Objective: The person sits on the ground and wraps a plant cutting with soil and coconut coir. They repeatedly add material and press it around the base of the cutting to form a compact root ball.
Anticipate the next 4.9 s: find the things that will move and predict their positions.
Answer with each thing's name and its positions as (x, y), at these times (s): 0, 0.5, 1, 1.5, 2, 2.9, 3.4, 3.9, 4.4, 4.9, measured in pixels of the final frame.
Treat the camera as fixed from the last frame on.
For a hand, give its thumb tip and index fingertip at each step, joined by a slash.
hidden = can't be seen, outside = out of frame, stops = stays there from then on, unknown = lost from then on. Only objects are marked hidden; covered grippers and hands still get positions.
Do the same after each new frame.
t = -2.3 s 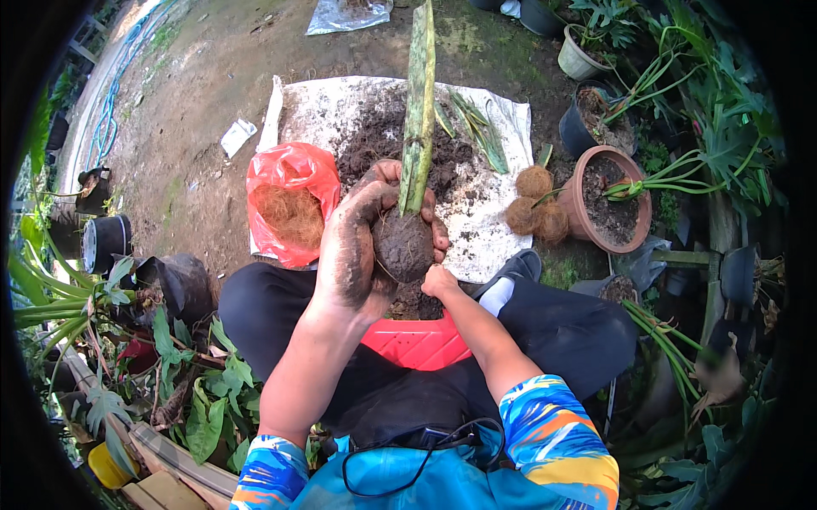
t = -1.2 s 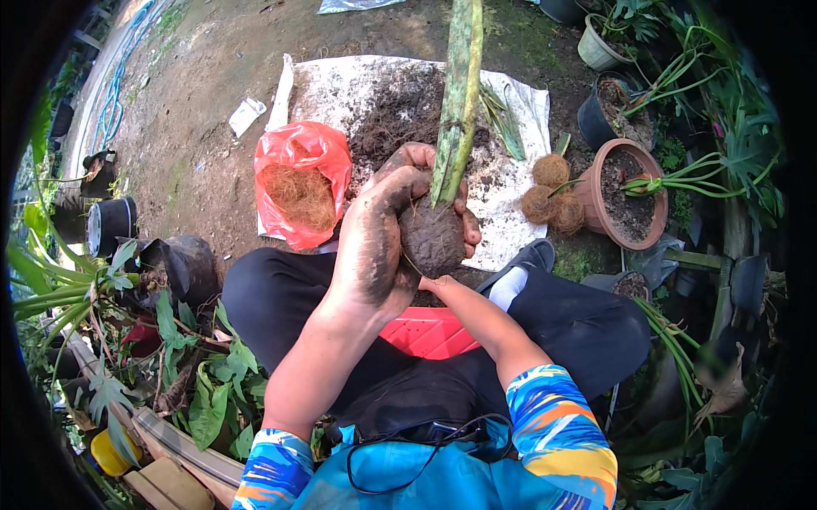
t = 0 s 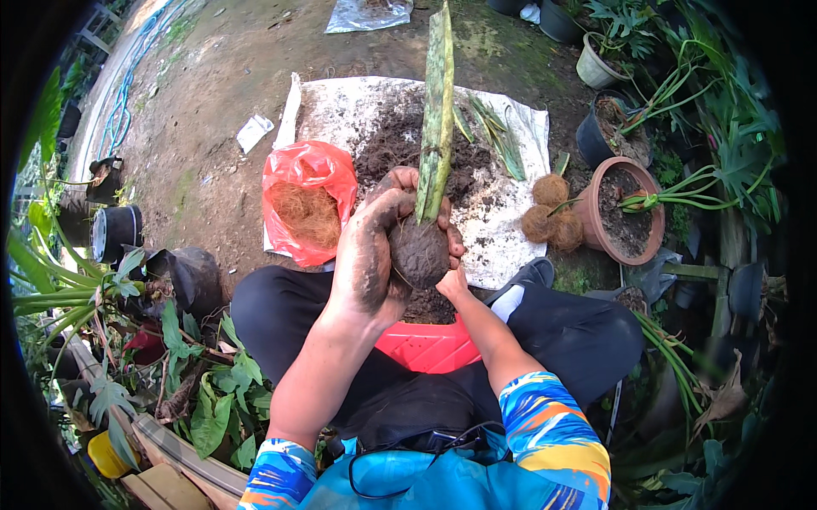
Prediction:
snake plant cutting with soil ball: (420, 245) (400, 234) (417, 216) (433, 177) (416, 181) (461, 195) stops
left hand: (406, 194)/(421, 183) (372, 179)/(397, 180) (369, 156)/(418, 175) (404, 128)/(452, 144) (378, 141)/(408, 138) (441, 164)/(469, 164) (436, 162)/(468, 159) (433, 163)/(460, 159) (436, 153)/(455, 162) (443, 155)/(463, 167)
right hand: (437, 271)/(435, 252) (443, 276)/(435, 275) (431, 252)/(428, 243) (521, 147)/(516, 127) (420, 210)/(408, 172) (478, 203)/(465, 175) (504, 175)/(479, 144) (482, 188)/(464, 163) (471, 217)/(476, 183) (477, 218)/(490, 193)

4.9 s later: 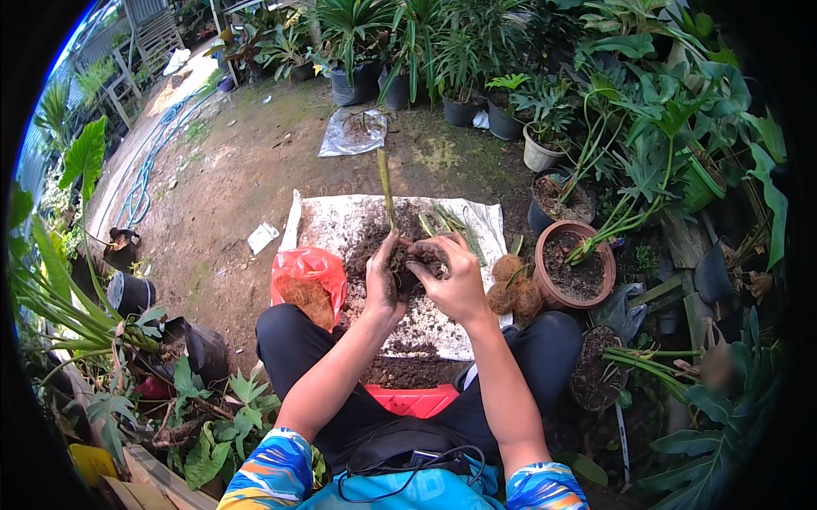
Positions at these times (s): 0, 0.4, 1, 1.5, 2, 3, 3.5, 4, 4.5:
left hand: (391, 233)/(404, 240) (391, 234)/(406, 240) (392, 235)/(408, 236) (386, 242)/(406, 239) (389, 244)/(405, 238) (374, 234)/(397, 237) (386, 236)/(405, 243) (381, 234)/(401, 239) (382, 241)/(401, 246)
right hand: (413, 266)/(418, 249) (421, 262)/(423, 245) (429, 246)/(419, 229) (404, 261)/(403, 240) (423, 247)/(404, 230) (400, 261)/(406, 246) (430, 242)/(437, 244) (447, 230)/(468, 210) (398, 261)/(395, 251)

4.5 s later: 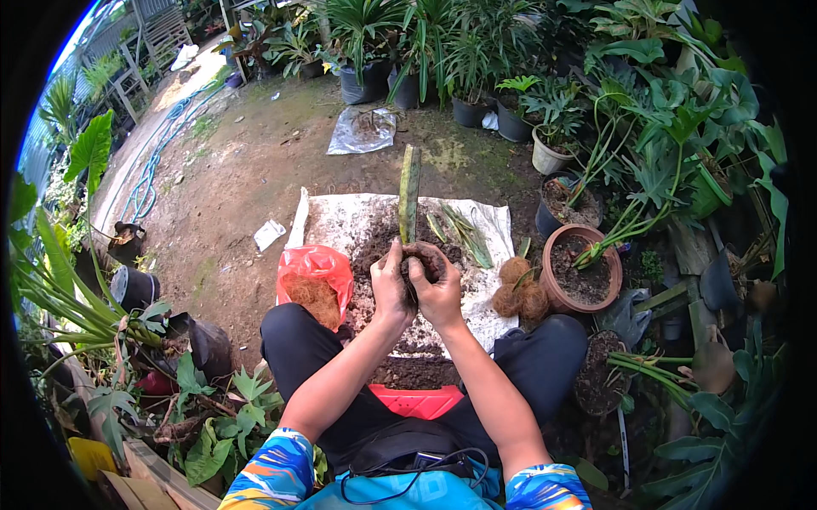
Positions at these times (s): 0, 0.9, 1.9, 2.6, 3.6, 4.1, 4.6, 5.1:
snake plant cutting with soil ball: (408, 264) (437, 259) (431, 262) (410, 265) (404, 270) (406, 269) (420, 267) (417, 272)
left hand: (392, 241)/(411, 246) (427, 244)/(440, 240) (417, 241)/(430, 238) (381, 241)/(407, 250) (379, 242)/(414, 242) (370, 235)/(407, 240) (404, 247)/(406, 226) (402, 245)/(417, 242)
right hand: (408, 262)/(405, 251) (443, 249)/(437, 234) (440, 249)/(429, 237) (398, 283)/(393, 274) (393, 283)/(397, 269) (410, 286)/(415, 232) (431, 246)/(415, 247) (421, 265)/(409, 252)

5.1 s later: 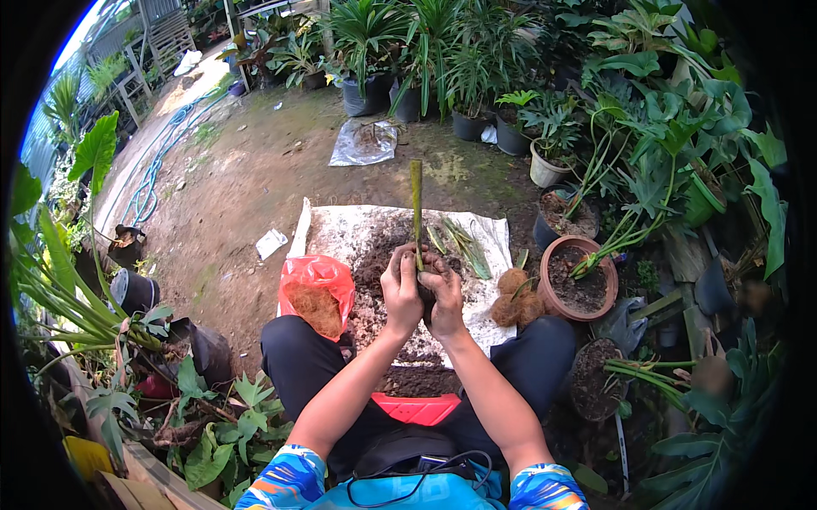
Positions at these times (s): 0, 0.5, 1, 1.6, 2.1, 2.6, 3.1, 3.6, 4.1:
snake plant cutting with soil ball: (421, 280) (416, 277) (406, 270) (407, 276) (412, 275) (408, 277) (411, 277) (383, 270) (412, 281)
left hand: (407, 255)/(421, 252) (390, 259)/(419, 252) (382, 242)/(409, 244) (393, 251)/(409, 251) (404, 251)/(422, 250) (396, 250)/(415, 249) (387, 249)/(414, 251) (354, 247)/(389, 245) (396, 263)/(411, 259)
right hand: (425, 274)/(413, 261) (411, 272)/(409, 263) (413, 276)/(412, 251) (406, 280)/(404, 275) (398, 286)/(406, 274) (403, 286)/(406, 268) (397, 285)/(400, 272) (373, 279)/(378, 254) (440, 253)/(405, 240)

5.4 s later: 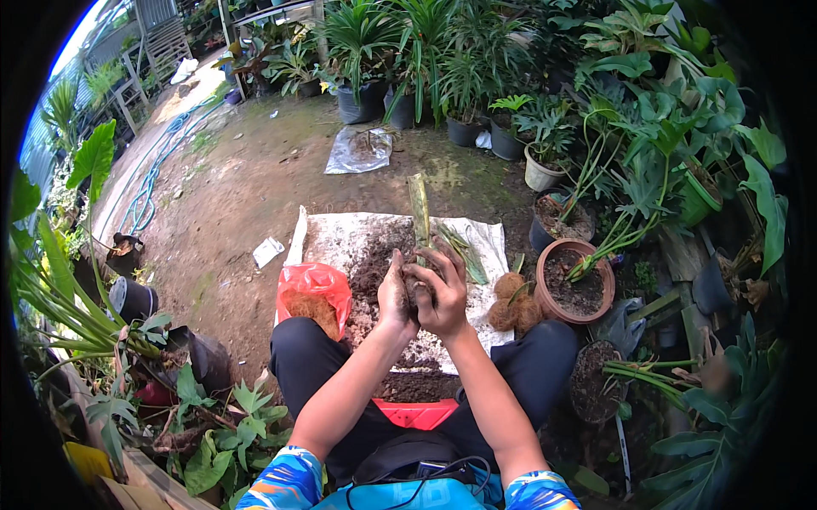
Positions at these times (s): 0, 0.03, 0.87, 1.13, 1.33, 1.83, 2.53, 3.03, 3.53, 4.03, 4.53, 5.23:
snake plant cutting with soil ball: (416, 280) (417, 277) (416, 287) (409, 282) (399, 275) (380, 282) (342, 284) (349, 285) (347, 287) (331, 290) stops
left hand: (392, 251)/(417, 255) (393, 251)/(418, 255) (398, 264)/(420, 269) (389, 255)/(413, 261) (384, 251)/(399, 250) (360, 256)/(372, 257) (323, 265)/(342, 264) (331, 263)/(349, 266) (329, 265)/(344, 264) (313, 270)/(326, 267) stops
right hand: (412, 279)/(412, 269) (411, 283)/(412, 272) (412, 293)/(410, 288) (411, 282)/(409, 270) (448, 258)/(441, 253) (430, 345)/(434, 345) (401, 344)/(403, 336) (400, 343)/(404, 342) (398, 295)/(395, 295) (402, 322)/(413, 304) (399, 347)/(395, 338) (388, 339)/(385, 333)

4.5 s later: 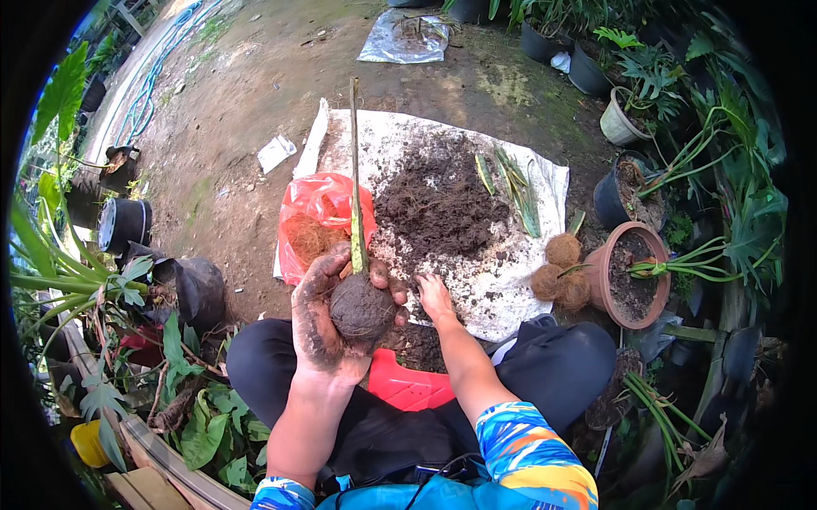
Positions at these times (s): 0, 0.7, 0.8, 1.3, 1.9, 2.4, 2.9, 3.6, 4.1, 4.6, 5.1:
snake plant cutting with soil ball: (361, 298) (353, 291) (362, 291) (377, 298) (379, 299) (414, 300) (416, 287) (468, 273) (473, 256) (475, 271) (469, 281)
left hand: (330, 253)/(355, 255) (324, 250)/(346, 251) (334, 248)/(358, 249) (352, 254)/(377, 253) (351, 255)/(376, 256) (385, 253)/(410, 253) (390, 244)/(413, 248) (444, 227)/(480, 242) (458, 223)/(490, 236) (455, 237)/(484, 232) (441, 246)/(468, 241)
right hand: (422, 287)/(418, 275) (411, 277)/(408, 268) (421, 281)/(417, 276) (433, 276)/(438, 275) (429, 283)/(424, 273) (431, 296)/(439, 274) (436, 309)/(429, 298) (482, 249)/(472, 255) (546, 233)/(524, 225) (495, 292)/(485, 255) (464, 304)/(467, 271)

